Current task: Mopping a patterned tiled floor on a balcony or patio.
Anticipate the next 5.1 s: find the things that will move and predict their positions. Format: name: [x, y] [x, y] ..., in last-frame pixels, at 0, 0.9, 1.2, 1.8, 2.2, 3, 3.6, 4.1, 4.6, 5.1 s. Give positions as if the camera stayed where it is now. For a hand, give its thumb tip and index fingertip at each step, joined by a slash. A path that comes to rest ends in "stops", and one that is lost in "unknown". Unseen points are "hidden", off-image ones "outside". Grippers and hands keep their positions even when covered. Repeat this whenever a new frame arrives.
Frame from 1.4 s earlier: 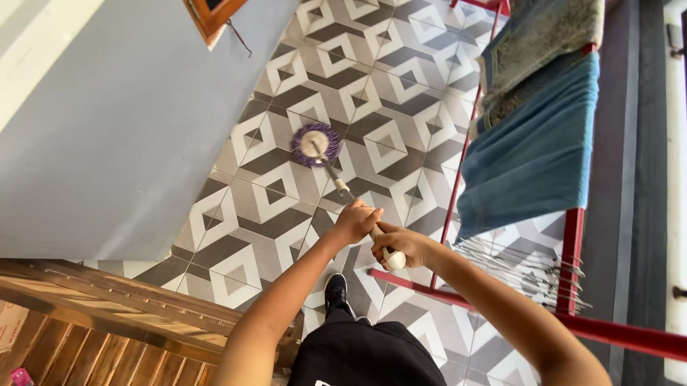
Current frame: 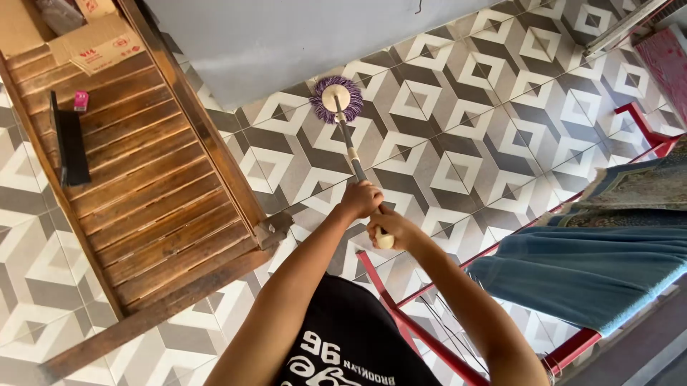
spin mop with purple head: [349, 143] [312, 196] [326, 191] [333, 177] [336, 185] [362, 246] [375, 310] [350, 301] [325, 337] [323, 345]
left hand: [379, 200]/[379, 199] [354, 241]/[354, 243] [386, 243]/[386, 239] [365, 241]/[366, 243] [355, 243]/[357, 236] [387, 318]/[390, 306] [402, 375]/[405, 368] [358, 360]/[360, 350] outside/[336, 384] outside
right hand: [367, 221]/[367, 213] [349, 268]/[346, 259] [394, 260]/[384, 260] [371, 253]/[362, 255] [351, 264]/[347, 262] [397, 334]/[389, 331] outside outside outside outside

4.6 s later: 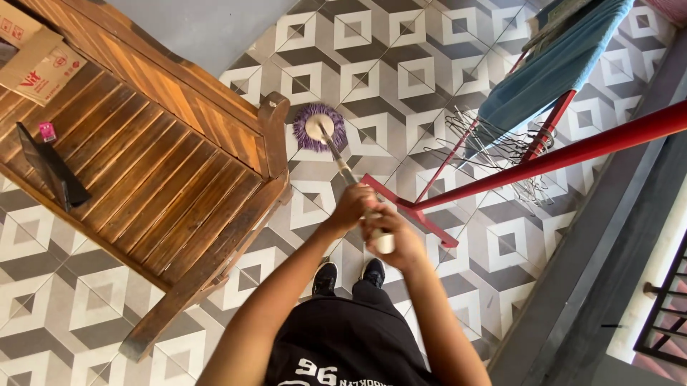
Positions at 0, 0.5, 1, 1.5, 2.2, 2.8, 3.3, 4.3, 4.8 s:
spin mop with purple head: [337, 158] [338, 159] [357, 168] [379, 213] [406, 245] [387, 261] [347, 280] [362, 321] outside
left hand: [372, 197]/[366, 206] [386, 198]/[378, 206] [397, 232]/[399, 226] [410, 265]/[408, 255] [452, 287]/[449, 282] [435, 304]/[434, 298] [377, 354]/[381, 345] [391, 368]/[388, 370] outside
right hand: [377, 221]/[373, 206] [394, 214]/[391, 201] [409, 244]/[401, 240] [415, 297]/[410, 272] [465, 310]/[457, 313] [455, 331]/[444, 336] [381, 371]/[373, 374] outside outside

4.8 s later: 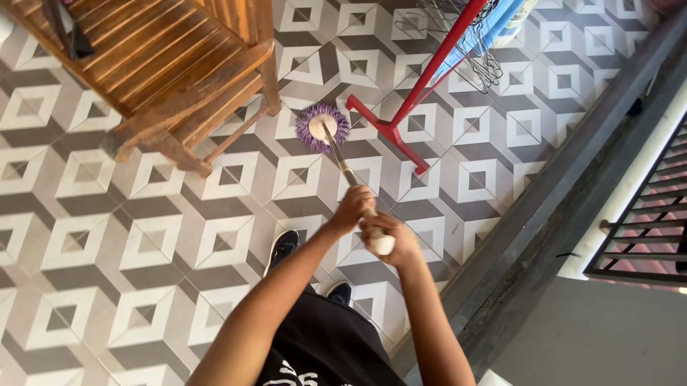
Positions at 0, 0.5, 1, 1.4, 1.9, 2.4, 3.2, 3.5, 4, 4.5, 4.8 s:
spin mop with purple head: [339, 159] [385, 193] [339, 193] [295, 173] [267, 189] [267, 198] [270, 223] [240, 241] [261, 323] [257, 353] [241, 310]
left hand: [373, 208]/[370, 207] [439, 248]/[428, 252] [367, 264]/[361, 265] [329, 239]/[324, 241] [296, 247]/[298, 243] [290, 255]/[295, 252] [297, 270]/[298, 268] [260, 273]/[257, 271] [310, 350]/[307, 346] outside [266, 371]/[270, 368]
right hand: [374, 215]/[367, 215] [449, 264]/[436, 266] [353, 291]/[353, 272] [311, 262]/[314, 253] [281, 282]/[293, 260] [277, 286]/[289, 272] [289, 301]/[280, 293] [215, 304]/[230, 286] outside outside outside

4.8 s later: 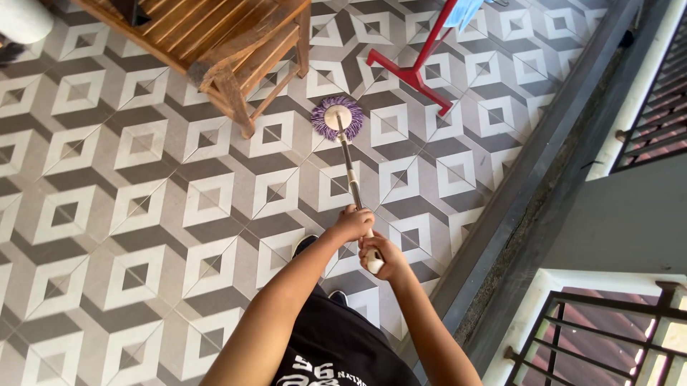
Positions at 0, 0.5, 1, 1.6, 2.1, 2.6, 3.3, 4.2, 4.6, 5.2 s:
spin mop with purple head: [349, 163] [323, 109] [319, 82] [380, 89] [407, 115] [442, 165] [466, 230] [374, 211] [314, 192] [295, 177]
left hand: [372, 222]/[374, 221] [341, 164]/[345, 161] [338, 139]/[333, 134] [394, 136]/[396, 146] [420, 174]/[418, 176] [465, 229]/[474, 233] [489, 294]/[474, 297] [381, 280]/[381, 279] [345, 251]/[345, 249] [327, 244]/[331, 235]
right hand: [363, 240]/[363, 232] [332, 179]/[333, 165] [330, 141]/[330, 129] [394, 139]/[388, 139] [426, 174]/[418, 172] [485, 244]/[473, 239] [503, 321]/[491, 318] [357, 315]/[368, 287] [337, 278]/[335, 273] [330, 250]/[326, 255]

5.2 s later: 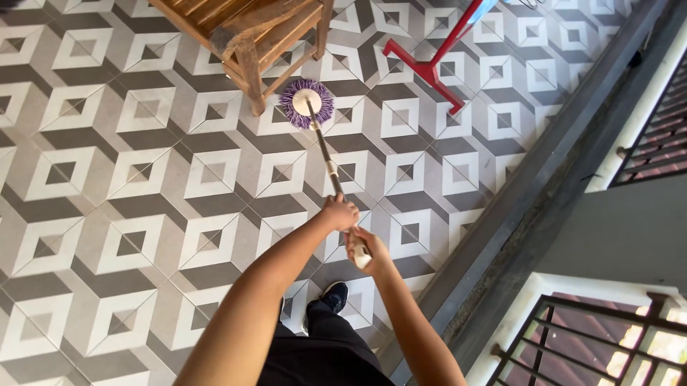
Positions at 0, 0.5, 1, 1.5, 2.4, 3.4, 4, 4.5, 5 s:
spin mop with purple head: [325, 153] [288, 175] [182, 202] [142, 213] [138, 135] [70, 54] [6, 14] outside outside
left hand: [349, 222]/[352, 215] [334, 201]/[327, 211] [255, 228]/[256, 232] [204, 244]/[207, 242] [233, 177]/[234, 177] [169, 106]/[170, 107] [89, 66]/[97, 76] [41, 41]/[53, 52] [26, 3]/[41, 16]
right hand: [356, 227]/[351, 232] [315, 246]/[320, 215] [243, 263]/[247, 243] [187, 273]/[192, 257] [228, 179]/[225, 178] [142, 96]/[141, 92] [75, 67]/[79, 66] [17, 36]/[20, 33] outside

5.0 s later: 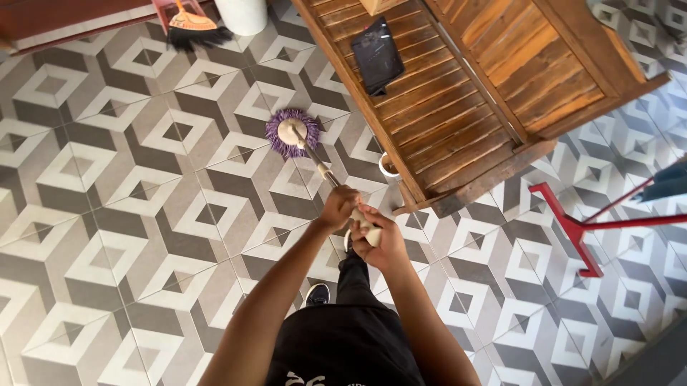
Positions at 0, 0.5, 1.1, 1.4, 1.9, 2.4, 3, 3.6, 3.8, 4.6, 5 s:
spin mop with purple head: [316, 160] [333, 104] [345, 64] [300, 65] [258, 34] [283, 11] outside outside outside outside outside
left hand: [356, 198]/[356, 204] [379, 133]/[379, 138] [403, 88]/[401, 99] [339, 113]/[336, 107] [284, 81]/[289, 85] [319, 68]/[326, 60] [323, 43]/[324, 51] [340, 26]/[339, 38] outside/[328, 13] outside outside
right hand: [368, 214]/[367, 207] [394, 126]/[389, 128] [429, 72]/[424, 69] [345, 122]/[340, 126] [281, 93]/[279, 93] [315, 48]/[307, 55] [330, 39]/[321, 45] [344, 5]/[337, 8] outside outside outside

